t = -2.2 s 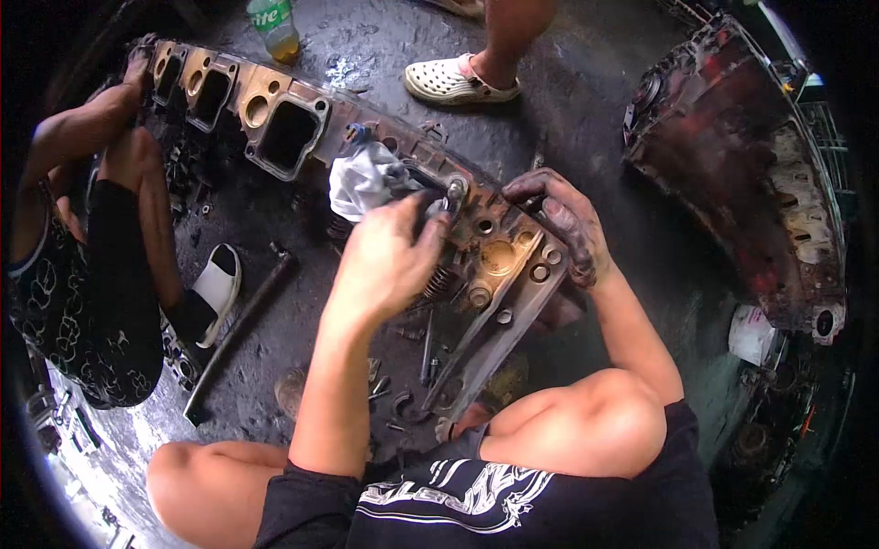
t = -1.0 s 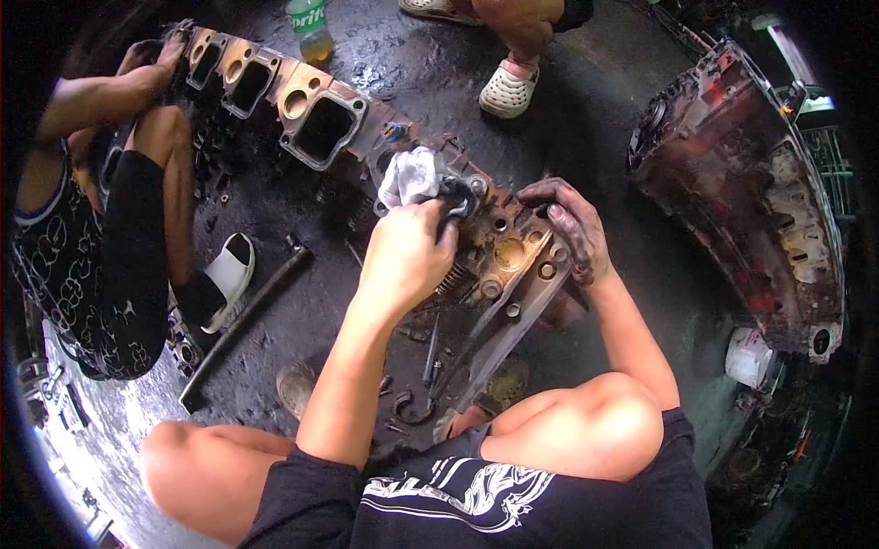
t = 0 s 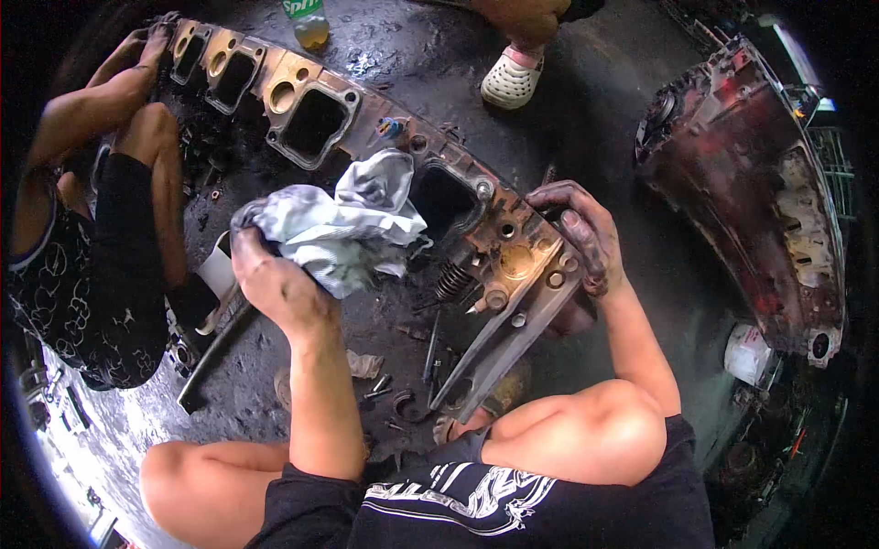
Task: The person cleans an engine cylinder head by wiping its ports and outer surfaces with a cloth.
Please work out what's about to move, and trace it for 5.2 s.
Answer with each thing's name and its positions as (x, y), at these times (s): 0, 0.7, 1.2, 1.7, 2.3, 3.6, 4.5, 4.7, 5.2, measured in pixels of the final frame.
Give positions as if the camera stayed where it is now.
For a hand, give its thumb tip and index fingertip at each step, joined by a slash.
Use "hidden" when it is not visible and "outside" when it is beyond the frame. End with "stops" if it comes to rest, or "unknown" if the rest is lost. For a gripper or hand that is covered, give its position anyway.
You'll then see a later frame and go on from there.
grease-stained white cloth: (341, 226) (348, 312) (371, 295) (342, 224) (393, 251) (449, 215) (455, 219) (442, 205) (409, 187)
left hand: (246, 222)/(270, 200) (224, 261)/(263, 202) (315, 303)/(354, 197) (341, 221)/(338, 162) (377, 291)/(380, 255) (420, 253)/(437, 225) (421, 247)/(432, 231) (411, 241)/(423, 217) (390, 227)/(398, 202)
right hand: (564, 220)/(542, 204) (364, 315)/(342, 227) (340, 188)/(345, 175) (368, 291)/(367, 217) (426, 399)/(406, 378) (561, 214)/(556, 198) (559, 217)/(560, 199) (563, 218)/(562, 199) (555, 212)/(552, 193)

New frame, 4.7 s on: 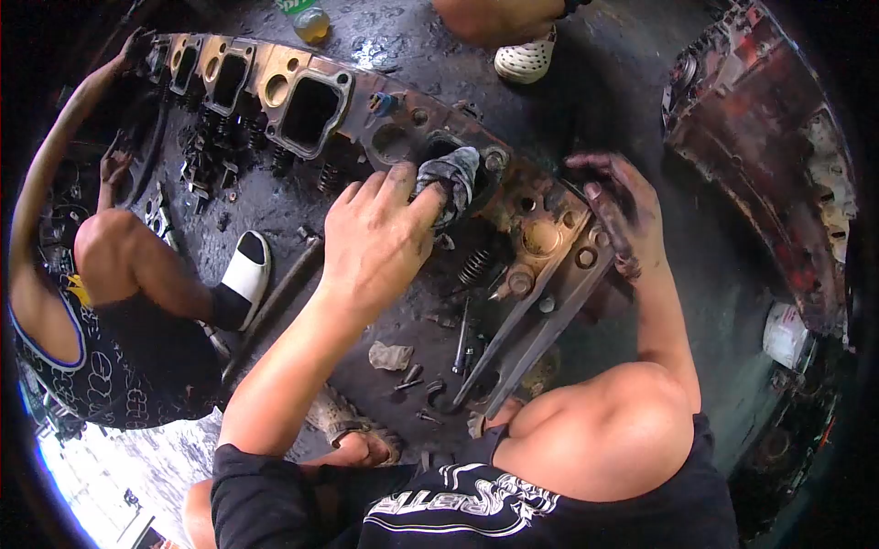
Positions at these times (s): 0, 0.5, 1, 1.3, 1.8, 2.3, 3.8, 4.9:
grease-stained white cloth: (450, 181) (413, 165) (417, 163) (407, 168) (424, 142) (426, 143) (434, 253) (420, 240)
left hand: (419, 224)/(429, 196) (396, 211)/(401, 182) (390, 209)/(400, 177) (381, 212)/(389, 187) (396, 183)/(404, 167) (398, 183)/(406, 169) (415, 292)/(416, 278) (399, 272)/(403, 253)

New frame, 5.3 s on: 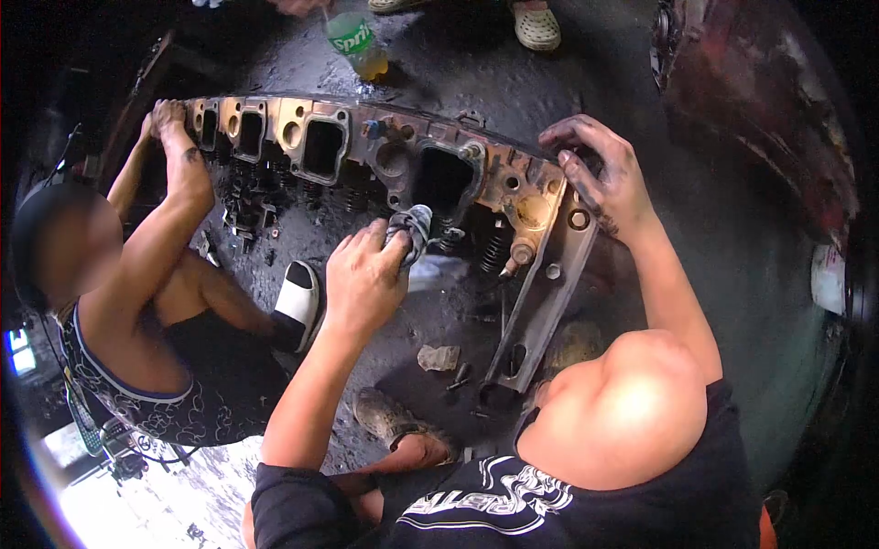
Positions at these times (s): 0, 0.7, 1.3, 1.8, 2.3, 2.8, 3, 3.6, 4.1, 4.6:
grease-stained white cloth: (412, 232) (412, 239) (429, 227) (403, 220) (433, 227) (403, 221) (398, 215) (411, 180) (426, 224) (458, 209)
left hand: (399, 267)/(399, 234) (402, 273)/(404, 243) (425, 256)/(431, 220) (389, 259)/(393, 222) (438, 259)/(433, 227) (383, 254)/(396, 226) (366, 240)/(372, 225) (387, 208)/(399, 192) (426, 262)/(422, 227) (468, 249)/(453, 215)
right hand: (560, 156)/(555, 141) (559, 155)/(558, 140) (560, 158)/(558, 140) (563, 158)/(558, 140) (559, 155)/(556, 139) (563, 156)/(557, 139) (563, 155)/(557, 138) (565, 158)/(559, 141) (585, 160)/(576, 142) (553, 183)/(546, 160)

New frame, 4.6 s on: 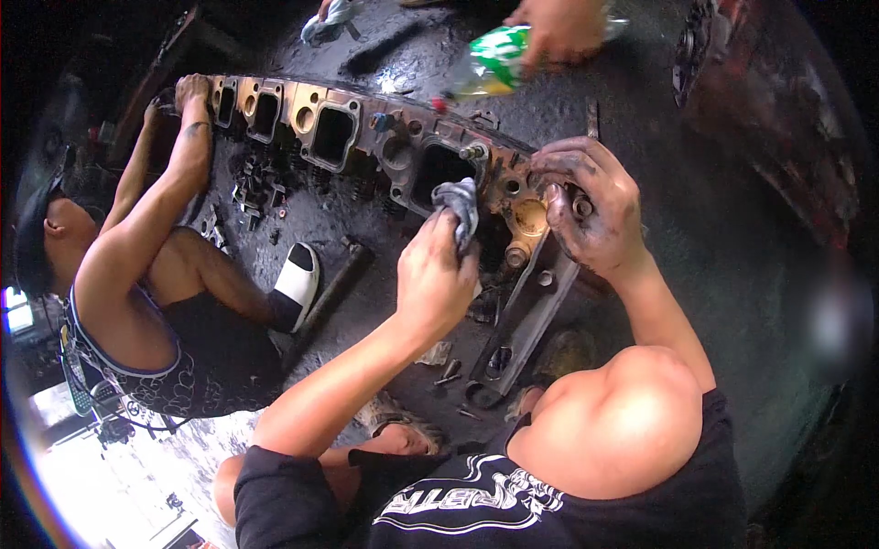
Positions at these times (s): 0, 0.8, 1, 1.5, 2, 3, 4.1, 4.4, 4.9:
grease-stained white cloth: (459, 207) (467, 189) (466, 192) (458, 194) (433, 227) (360, 176) (326, 131) (325, 132) (340, 129)
left hand: (465, 248)/(453, 213) (490, 228)/(477, 211) (477, 232)/(464, 203) (458, 237)/(450, 212) (408, 259)/(413, 234) (345, 200)/(348, 176) (330, 157)/(322, 146) (329, 156)/(324, 140) (353, 148)/(351, 122)
right hand: (552, 191)/(547, 167) (550, 187)/(545, 166) (551, 183)/(543, 167) (551, 177)/(544, 159) (541, 167)/(541, 144) (535, 170)/(550, 135) (535, 185)/(564, 136) (538, 182)/(565, 134) (536, 190)/(564, 144)

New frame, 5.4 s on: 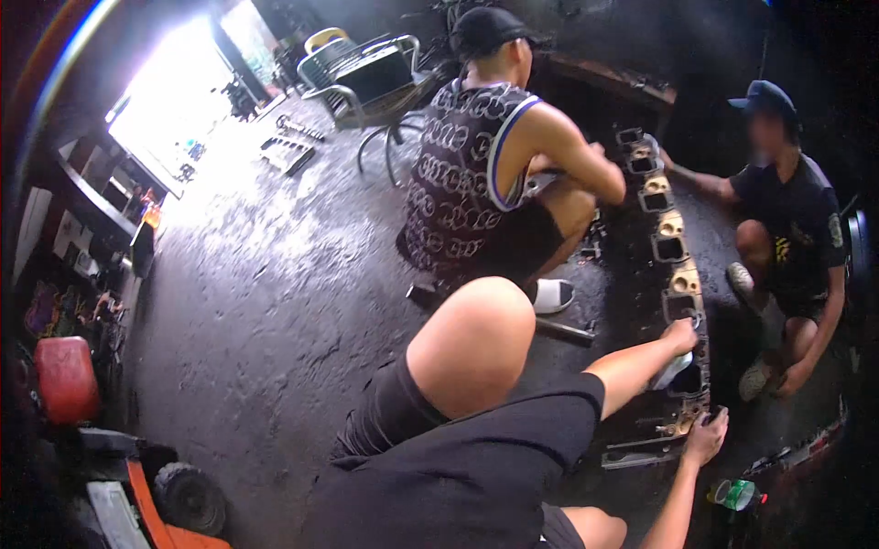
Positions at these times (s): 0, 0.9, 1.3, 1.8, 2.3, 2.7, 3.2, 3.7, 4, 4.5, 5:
grease-stained white cloth: (672, 369) (651, 325) (661, 305) (657, 289) (672, 287) (665, 290) (665, 291) (654, 299) (659, 315) (649, 296) (674, 290)
left hand: (692, 332)/(691, 327) (671, 317)/(672, 313) (651, 306)/(653, 301) (640, 285)/(646, 284) (654, 288)/(661, 284) (647, 292)/(655, 288) (645, 293)/(653, 289) (639, 309)/(645, 300) (648, 330)/(654, 319) (631, 303)/(639, 296) (656, 288)/(663, 285)

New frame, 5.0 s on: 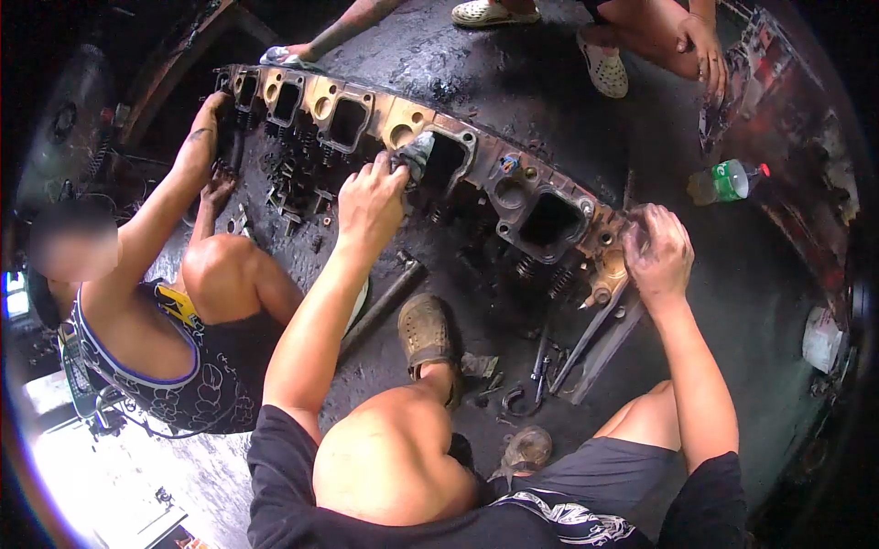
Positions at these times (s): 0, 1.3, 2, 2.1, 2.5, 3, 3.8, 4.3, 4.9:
grease-stained white cloth: (413, 156) (471, 163) (391, 235) (368, 236) (343, 150) (353, 156) (366, 168) (342, 153) (360, 167)
left hand: (394, 188)/(395, 175) (473, 199)/(463, 190) (394, 232)/(384, 216) (357, 220)/(352, 207) (328, 131)/(298, 131) (325, 129)/(318, 143) (338, 146)/(354, 158) (313, 121)/(312, 134) (335, 131)/(346, 150)

